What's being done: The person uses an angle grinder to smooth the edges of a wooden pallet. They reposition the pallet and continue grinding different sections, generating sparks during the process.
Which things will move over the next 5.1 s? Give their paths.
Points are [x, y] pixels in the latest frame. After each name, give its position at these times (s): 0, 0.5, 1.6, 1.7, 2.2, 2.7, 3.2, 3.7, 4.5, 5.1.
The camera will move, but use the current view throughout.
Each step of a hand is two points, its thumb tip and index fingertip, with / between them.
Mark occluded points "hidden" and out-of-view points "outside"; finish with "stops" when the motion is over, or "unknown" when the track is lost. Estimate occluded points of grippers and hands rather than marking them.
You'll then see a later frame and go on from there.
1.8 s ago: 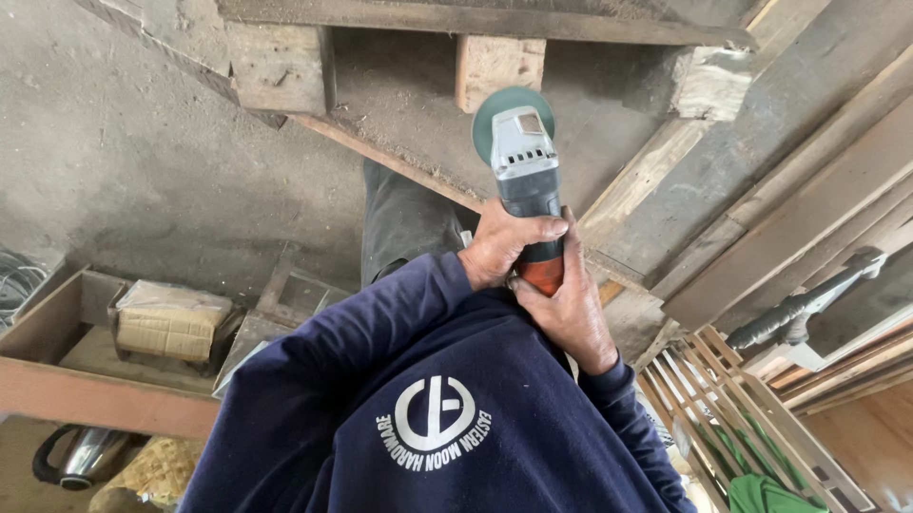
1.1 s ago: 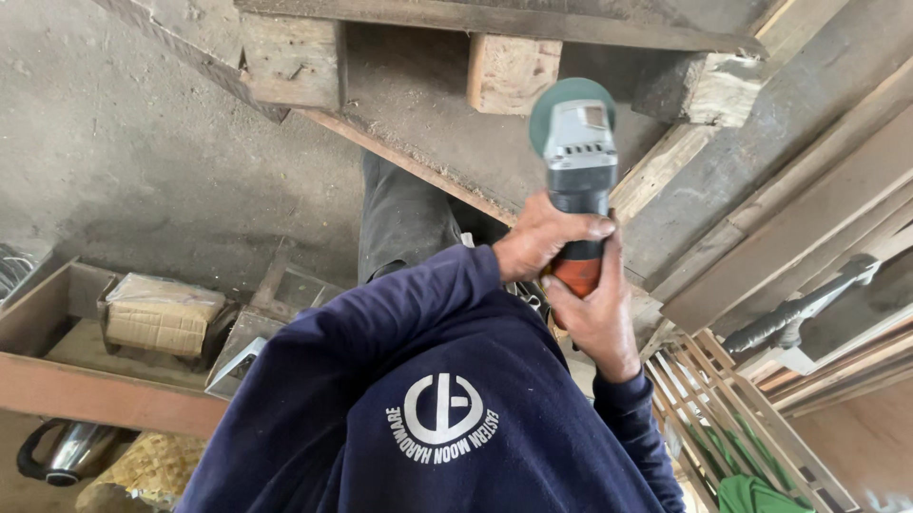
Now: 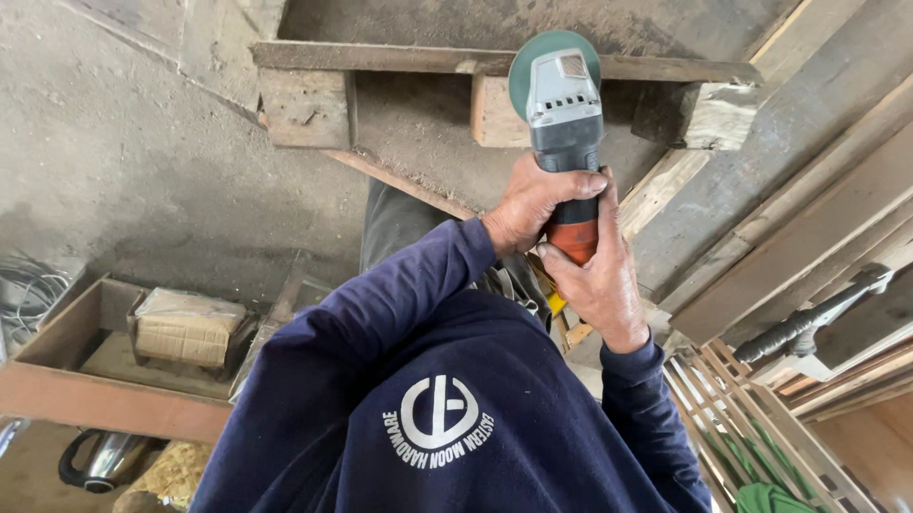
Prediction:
grey and orange angle grinder with green disc: [566, 140] [587, 154] [652, 168] [653, 168] [642, 160] [463, 148] [571, 155] [640, 159] [379, 152] [528, 150]
left hand: [596, 182]/[597, 167] [616, 201]/[612, 185] [671, 215]/[666, 204] [669, 214]/[665, 202] [661, 206]/[659, 187] [495, 185]/[496, 170] [600, 199]/[601, 183] [663, 204]/[660, 194] [413, 185]/[420, 169] [551, 190]/[555, 174]
right hand: [544, 245]/[609, 167] [560, 256]/[628, 184] [606, 261]/[682, 203] [607, 260]/[687, 204] [593, 256]/[669, 202] [461, 256]/[515, 172] [546, 255]/[608, 182] [596, 254]/[666, 193] [391, 251]/[426, 163] [493, 243]/[553, 181]

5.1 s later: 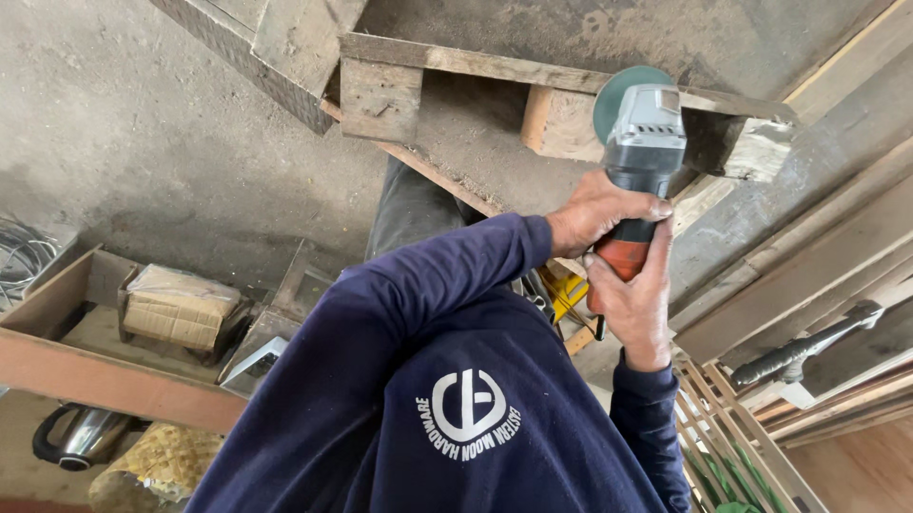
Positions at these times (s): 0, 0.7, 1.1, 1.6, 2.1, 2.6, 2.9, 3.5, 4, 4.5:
grey and orange angle grinder with green disc: [641, 167] [451, 134] [472, 138] [504, 143] [527, 151] [467, 101] [598, 107] [565, 136] [431, 121] [447, 125]
left hand: [661, 210]/[657, 194] [485, 165]/[489, 152] [504, 174]/[508, 157] [533, 180]/[538, 166] [555, 195]/[556, 178] [497, 133]/[506, 123] [623, 148]/[625, 140] [586, 180]/[584, 176] [462, 156]/[467, 145] [477, 163]/[483, 150]
right hand: [592, 256]/[663, 201] [464, 244]/[506, 154] [473, 245]/[514, 164] [494, 250]/[545, 172] [500, 257]/[564, 184] [470, 215]/[521, 124] [569, 224]/[635, 149] [527, 242]/[592, 181] [431, 230]/[482, 147] [444, 231]/[493, 150]

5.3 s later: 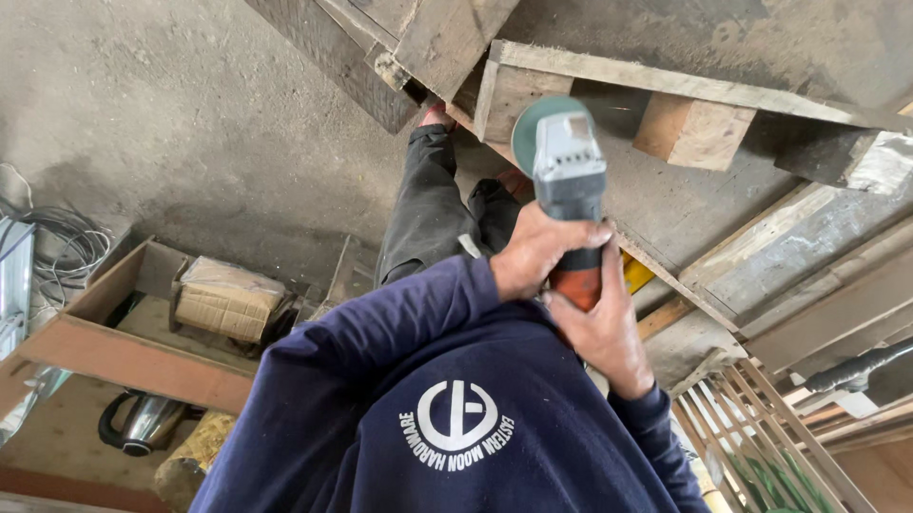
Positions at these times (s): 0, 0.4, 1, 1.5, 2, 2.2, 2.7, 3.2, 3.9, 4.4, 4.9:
grey and orange angle grinder with green disc: [569, 194] [562, 206] [552, 208] [544, 207] [535, 209] [534, 214] [531, 208] [533, 210] [529, 209] [536, 205] [530, 209]
left hand: [600, 234]/[600, 219] [590, 244]/[588, 221] [584, 244]/[584, 223] [579, 239]/[573, 218] [573, 238]/[562, 219] [572, 243]/[562, 225] [566, 241]/[557, 220] [569, 242]/[558, 212] [569, 239]/[558, 214] [573, 237]/[565, 217] [565, 243]/[562, 220]
right hand: [547, 292]/[604, 219] [538, 297]/[596, 231] [536, 298]/[595, 221] [535, 300]/[577, 229] [531, 299]/[564, 230] [526, 302]/[570, 224] [526, 296]/[572, 221] [524, 297]/[575, 219] [524, 299]/[551, 231] [529, 297]/[565, 228] [524, 299]/[564, 221]

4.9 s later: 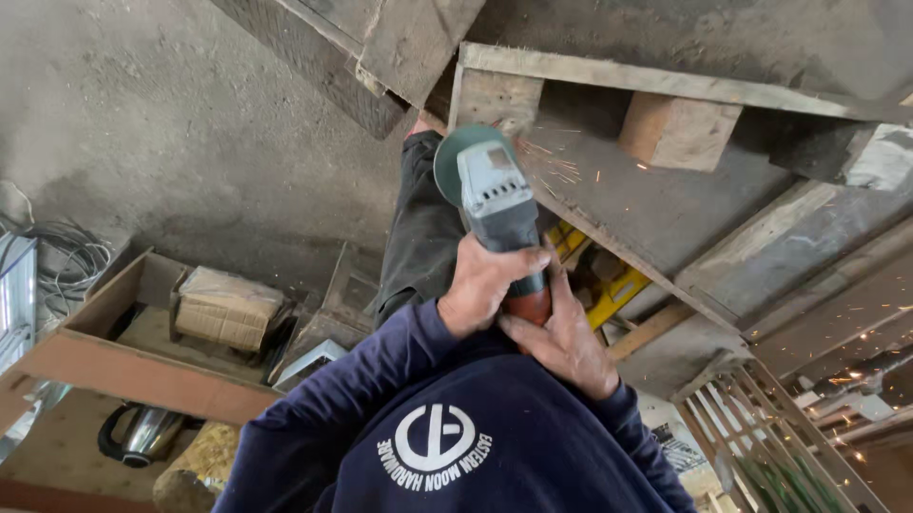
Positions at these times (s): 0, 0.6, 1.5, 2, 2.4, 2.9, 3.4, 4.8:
grey and orange angle grinder with green disc: [505, 224] [514, 212] [507, 180] [547, 184] [507, 177] [537, 218] [543, 228] [540, 181]
left hand: [540, 259]/[537, 235] [548, 249]/[544, 226] [544, 211]/[544, 196] [584, 217]/[582, 201] [546, 207]/[542, 189] [574, 252]/[567, 227] [581, 265]/[579, 246] [574, 218]/[574, 203]
right hand: [502, 315]/[542, 234] [507, 309]/[549, 230] [510, 287]/[552, 201] [540, 290]/[576, 218] [513, 283]/[553, 194] [531, 317]/[568, 242] [533, 324]/[582, 243] [546, 295]/[588, 217]

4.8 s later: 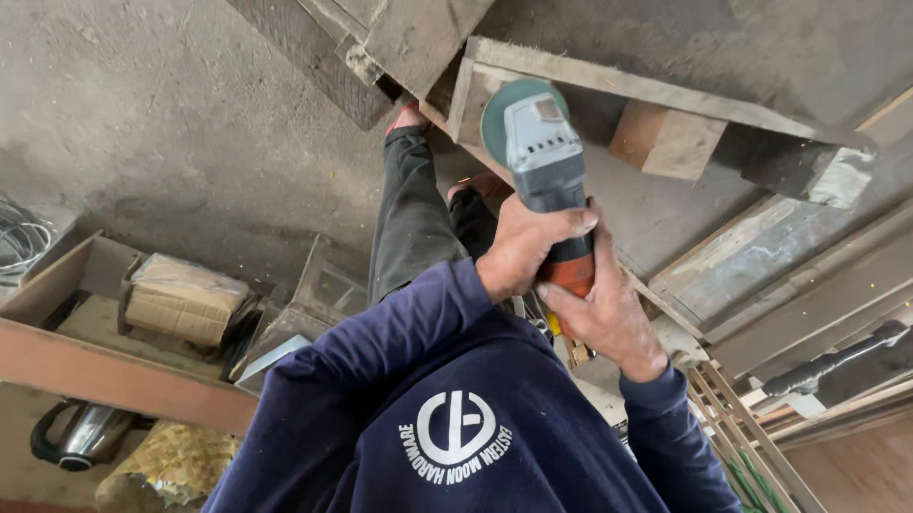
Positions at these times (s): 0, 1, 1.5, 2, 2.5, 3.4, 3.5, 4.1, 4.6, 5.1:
grey and orange angle grinder with green disc: [551, 182] [547, 201] [563, 185] [559, 225] [551, 227] [546, 204] [536, 205] [548, 200] [527, 193] [523, 204]
left hand: [585, 219]/[584, 205] [586, 237]/[582, 214] [592, 226]/[592, 215] [589, 265]/[590, 243] [580, 265]/[580, 240] [581, 241]/[579, 220] [568, 243]/[568, 216] [579, 237]/[580, 217] [558, 229]/[560, 207] [558, 239]/[558, 221]
right hand: [550, 292]/[592, 219] [539, 299]/[591, 219] [549, 290]/[591, 222] [538, 316]/[596, 242] [537, 317]/[596, 242] [533, 300]/[590, 221] [529, 303]/[582, 224] [535, 296]/[593, 214] [523, 292]/[578, 207] [520, 307]/[567, 218]

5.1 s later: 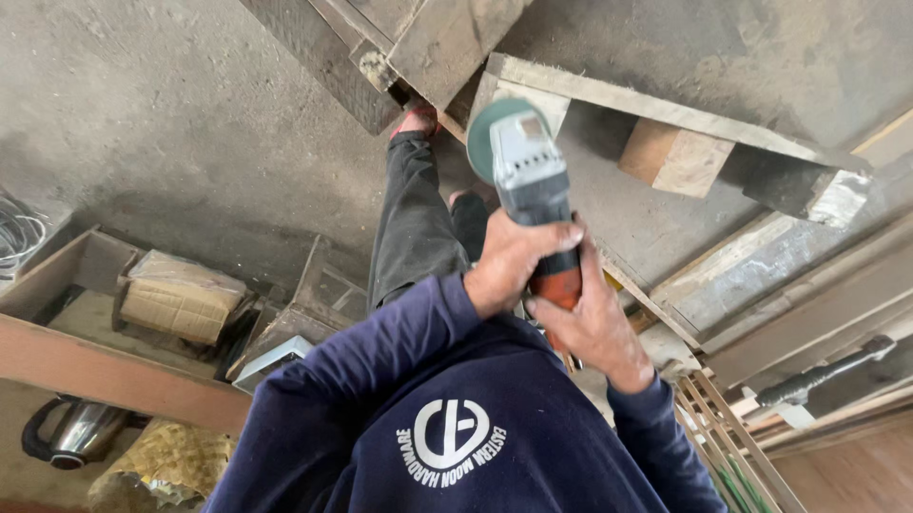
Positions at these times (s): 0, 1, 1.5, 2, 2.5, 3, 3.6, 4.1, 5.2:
grey and orange angle grinder with green disc: [536, 200] [562, 202] [524, 210] [562, 200] [564, 205] [573, 228] [562, 237] [585, 244] [591, 232]
left hand: [571, 234]/[570, 217] [594, 239]/[593, 223] [553, 245]/[553, 219] [590, 239]/[590, 216] [594, 244]/[591, 220] [599, 265]/[592, 242] [587, 275]/[580, 248] [611, 282]/[601, 251] [625, 267]/[615, 242]
right hand: [530, 301]/[578, 215] [546, 297]/[597, 227] [518, 304]/[570, 227] [543, 292]/[605, 220] [548, 296]/[610, 224] [555, 313]/[609, 248] [544, 316]/[600, 254] [565, 326]/[622, 261] [585, 318]/[623, 244]

